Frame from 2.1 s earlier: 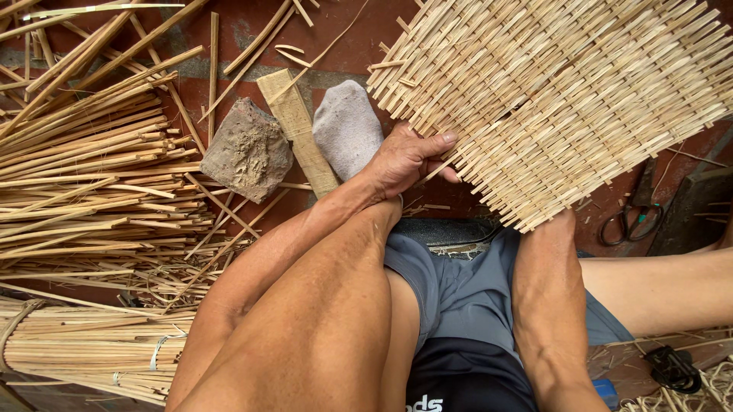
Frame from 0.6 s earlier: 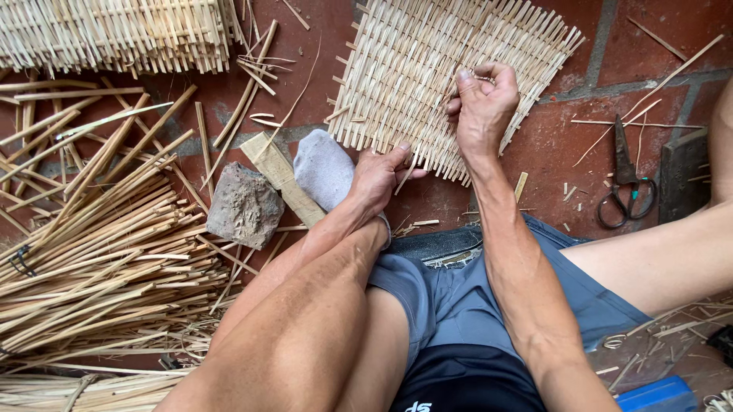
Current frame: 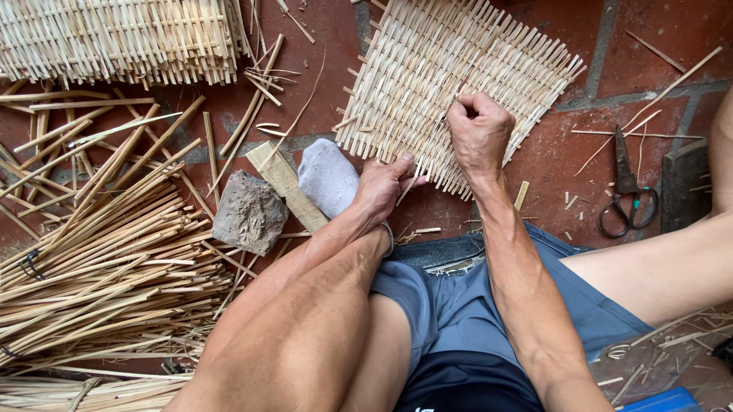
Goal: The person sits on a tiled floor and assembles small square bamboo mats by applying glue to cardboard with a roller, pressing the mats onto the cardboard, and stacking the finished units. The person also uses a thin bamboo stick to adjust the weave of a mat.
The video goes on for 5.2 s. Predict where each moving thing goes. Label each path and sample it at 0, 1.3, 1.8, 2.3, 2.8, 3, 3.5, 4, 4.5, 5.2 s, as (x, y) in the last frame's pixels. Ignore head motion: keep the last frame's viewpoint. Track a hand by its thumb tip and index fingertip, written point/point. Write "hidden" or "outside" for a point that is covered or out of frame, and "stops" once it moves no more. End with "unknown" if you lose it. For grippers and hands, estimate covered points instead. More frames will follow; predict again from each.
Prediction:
small woven bamboo mat: (455, 87) (453, 76) (451, 73) (450, 71) (448, 70) (445, 70) (444, 76) (443, 88) (443, 75) (446, 75)
thin bamboo stick: (408, 187) (430, 177) (442, 193) (457, 211) stops
left hand: (408, 154)/(414, 150) (411, 169)/(414, 173) (405, 171)/(416, 147) (330, 93)/(328, 91) (323, 95)/(322, 109) (297, 103)/(296, 109) (330, 66)/(351, 42) (342, 106)/(351, 89) (366, 133)/(353, 97) (369, 131)/(356, 100)
right hand: (463, 104)/(456, 108) (455, 82)/(468, 91) (442, 76)/(461, 91) (459, 83)/(459, 97) (451, 90)/(450, 95) (448, 92)/(449, 96) (539, 100)/(536, 84) (542, 87)/(536, 67) (424, 147)/(456, 131) (534, 69)/(527, 70)

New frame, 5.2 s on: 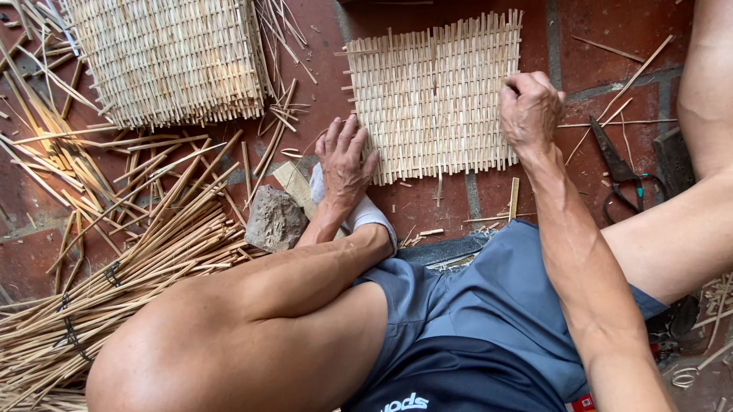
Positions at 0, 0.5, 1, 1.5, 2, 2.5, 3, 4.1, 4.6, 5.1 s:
left hand: (377, 153)/(363, 128) (437, 164)/(448, 129) (441, 169)/(449, 129) (439, 168)/(447, 128) (439, 169)/(446, 129) (437, 169)/(446, 131) (433, 182)/(433, 132) (403, 176)/(390, 142) (391, 170)/(391, 147) (380, 168)/(391, 152)
right hand: (511, 84)/(507, 86) (445, 36)/(442, 51) (451, 27)/(445, 25) (425, 44)/(432, 45) (426, 35)/(436, 23) outside outside outside outside outside

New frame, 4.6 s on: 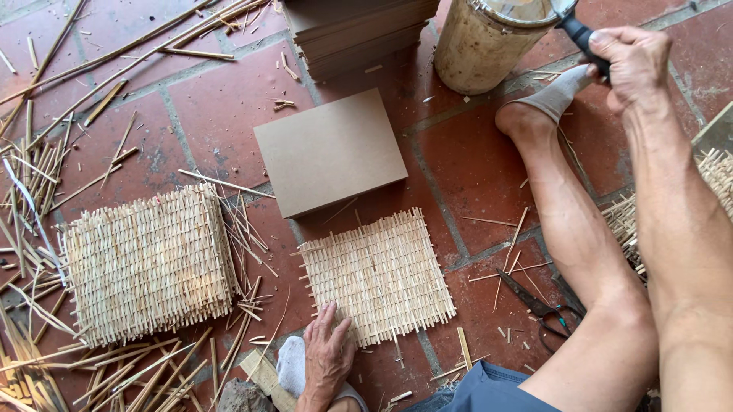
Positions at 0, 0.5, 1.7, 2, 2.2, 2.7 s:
glue roller with black handle: (567, 23) (563, 29) (610, 4) (388, 98) (377, 147) (298, 140)
right hand: (594, 39)/(589, 38) (596, 44)/(581, 53) (616, 27)/(617, 2) (455, 128)/(448, 112) (440, 158)/(431, 144) (352, 134)/(350, 128)

